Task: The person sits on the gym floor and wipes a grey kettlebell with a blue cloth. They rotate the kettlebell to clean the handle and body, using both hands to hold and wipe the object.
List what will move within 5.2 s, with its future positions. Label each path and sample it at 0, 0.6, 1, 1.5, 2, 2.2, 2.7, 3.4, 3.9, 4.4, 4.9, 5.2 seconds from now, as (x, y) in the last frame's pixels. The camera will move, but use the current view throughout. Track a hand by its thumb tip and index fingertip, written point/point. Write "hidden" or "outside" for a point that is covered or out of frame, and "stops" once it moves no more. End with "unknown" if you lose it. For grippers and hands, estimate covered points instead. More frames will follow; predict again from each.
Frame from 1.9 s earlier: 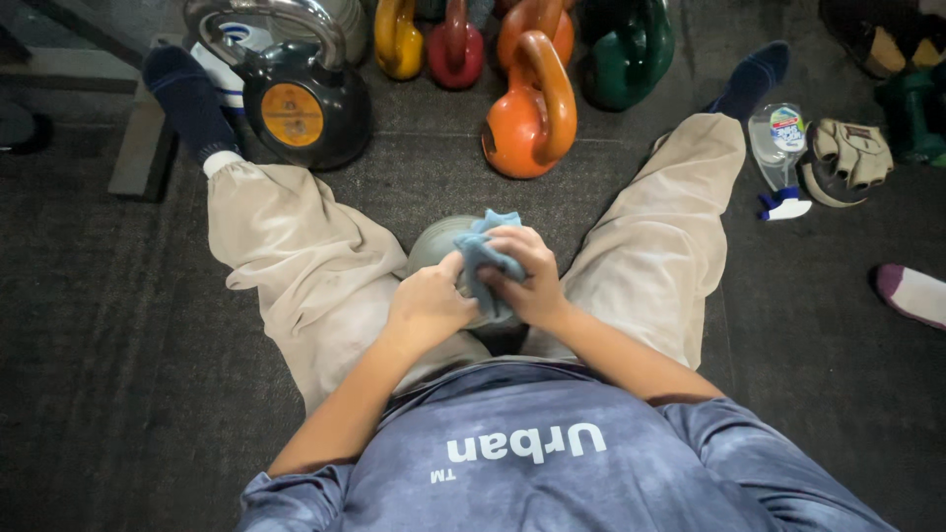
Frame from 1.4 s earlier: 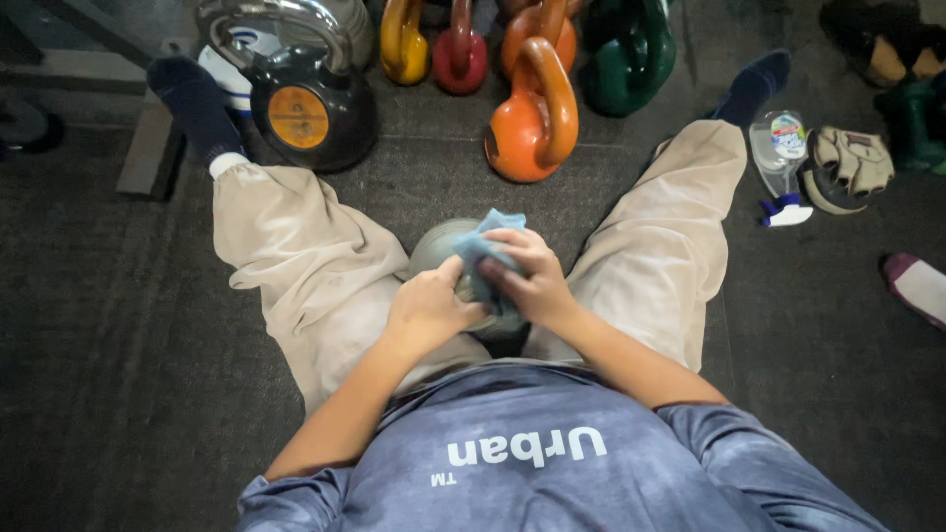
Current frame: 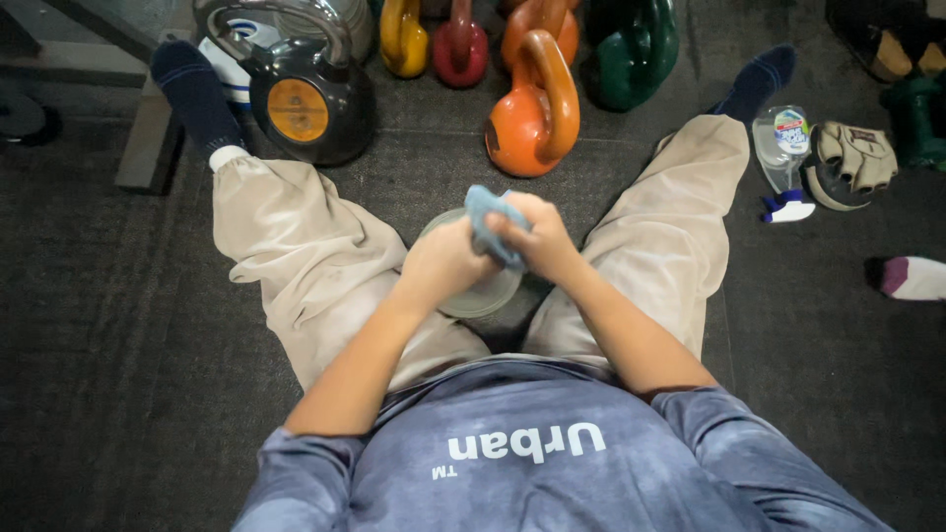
grey kettlebell: (464, 266) (475, 250) (476, 251) (475, 253) (476, 258) (479, 257) (476, 256) (503, 244) (480, 259) stops
blue cloth: (495, 225) (513, 185) (516, 187) (497, 191) (467, 215) (469, 201) (502, 192) (463, 214) (434, 205) (453, 205) (433, 224) (447, 214)
left hand: (499, 260)/(479, 244) (531, 221)/(486, 196) (475, 174)/(451, 156) (465, 245)/(447, 226) (447, 248)/(432, 248) (457, 245)/(445, 231) (459, 245)/(444, 228) (504, 293)/(413, 194) (491, 241)/(461, 193) (500, 189)/(477, 193) (437, 219)/(427, 231) (486, 194)/(459, 204)
right hand: (487, 221)/(498, 223) (502, 170)/(512, 189) (507, 170)/(517, 191) (487, 189)/(499, 191) (430, 232)/(445, 216) (464, 204)/(476, 196) (492, 190)/(499, 185) (566, 207)/(451, 207) (502, 163)/(488, 193) (512, 162)/(500, 203) (504, 161)/(486, 199) (503, 162)/(493, 197)

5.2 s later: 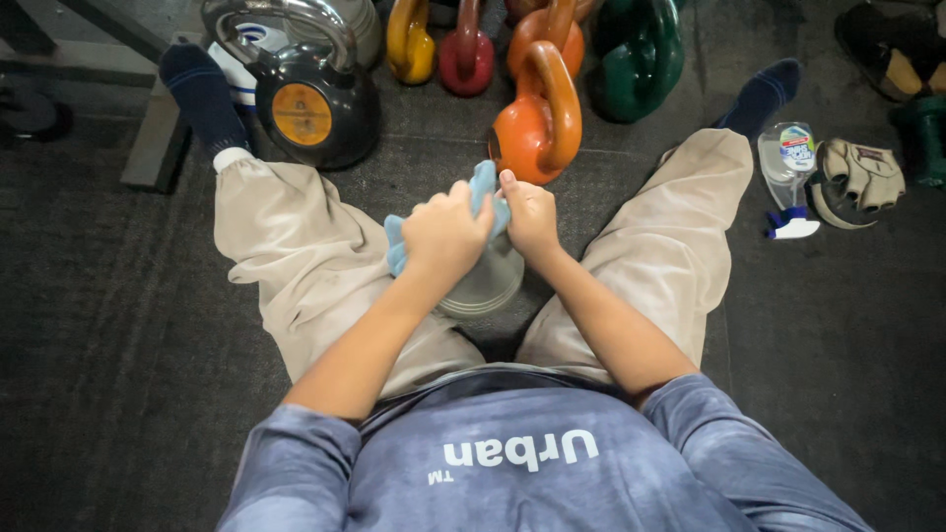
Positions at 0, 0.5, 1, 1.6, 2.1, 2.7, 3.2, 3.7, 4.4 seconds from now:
blue cloth: (448, 219) (436, 221) (428, 233) (458, 212) (410, 238) (469, 215) (430, 218) (443, 222) (434, 213)
left hand: (488, 200)/(460, 208) (440, 204)/(444, 190) (453, 253)/(430, 236) (483, 182)/(476, 204) (413, 247)/(398, 222) (502, 216)/(480, 201) (436, 201)/(439, 197) (501, 233)/(481, 211) (438, 197)/(447, 186)

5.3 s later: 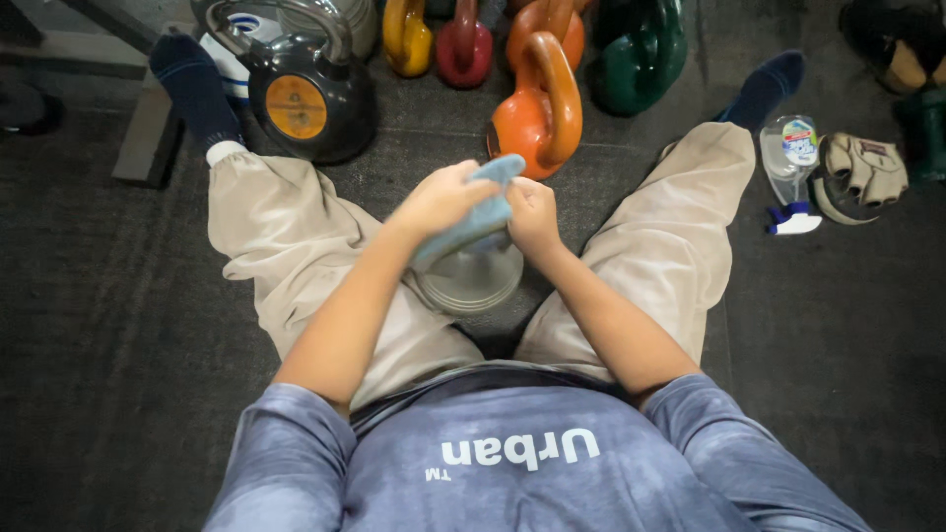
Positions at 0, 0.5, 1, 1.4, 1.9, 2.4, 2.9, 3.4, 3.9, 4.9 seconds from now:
blue cloth: (473, 210) (398, 232) (451, 211) (468, 213) (409, 229) (442, 216) (443, 215) (423, 226) (466, 203) (442, 219)
left hand: (498, 188)/(479, 191) (382, 209)/(389, 200) (507, 221)/(489, 210) (492, 201)/(478, 191) (402, 223)/(402, 212) (502, 217)/(476, 199) (462, 181)/(470, 189) (432, 232)/(416, 225) (503, 187)/(468, 193) (478, 244)/(462, 232)

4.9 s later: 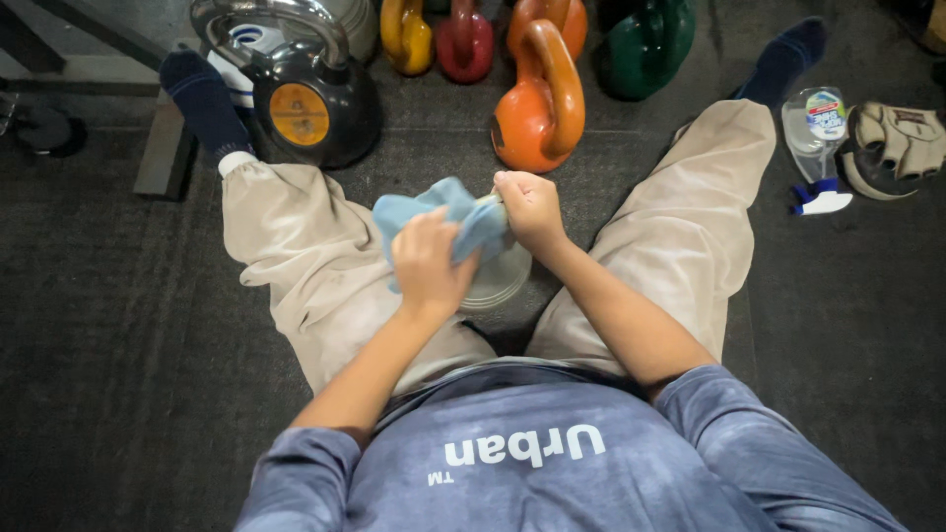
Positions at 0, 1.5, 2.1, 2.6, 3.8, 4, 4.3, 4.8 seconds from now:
blue cloth: (439, 223) (461, 210) (414, 224) (438, 224) (433, 222) (460, 209) (431, 222) (411, 239)
left hand: (477, 247)/(460, 236) (497, 194)/(467, 194) (403, 206)/(414, 193) (489, 231)/(464, 218) (481, 228)/(454, 223) (483, 186)/(459, 197) (450, 185)/(458, 192) (406, 240)/(406, 244)

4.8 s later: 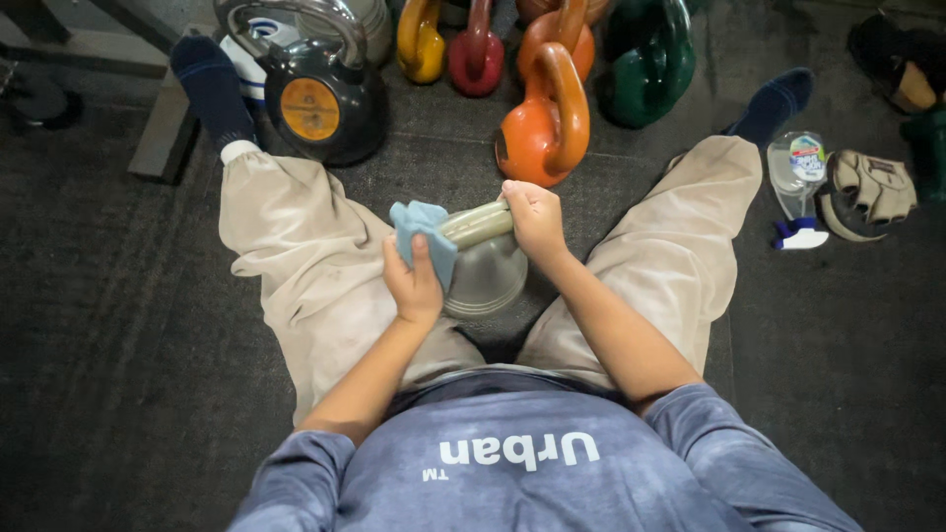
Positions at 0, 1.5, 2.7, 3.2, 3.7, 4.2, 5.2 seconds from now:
blue cloth: (423, 239) (452, 222) (446, 220) (449, 217) (441, 226) (468, 218) (478, 215)
left hand: (420, 240)/(417, 244) (503, 215)/(476, 207) (477, 229)/(457, 221) (473, 170)/(473, 187) (449, 224)/(432, 227) (495, 188)/(470, 201) (496, 189)/(469, 202)

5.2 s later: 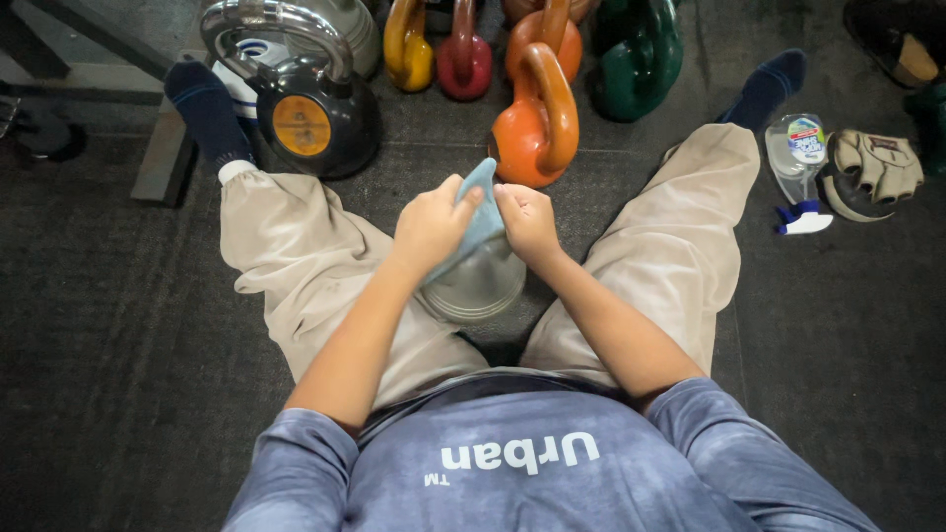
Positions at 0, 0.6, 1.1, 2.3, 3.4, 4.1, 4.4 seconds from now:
blue cloth: (469, 219) (422, 236) (464, 213) (465, 217) (439, 227) (418, 230) (422, 238)
left hand: (483, 192)/(459, 206) (413, 235)/(412, 237) (495, 201)/(467, 203) (484, 197)/(454, 208) (485, 230)/(463, 214) (411, 197)/(416, 190) (435, 243)/(416, 239)

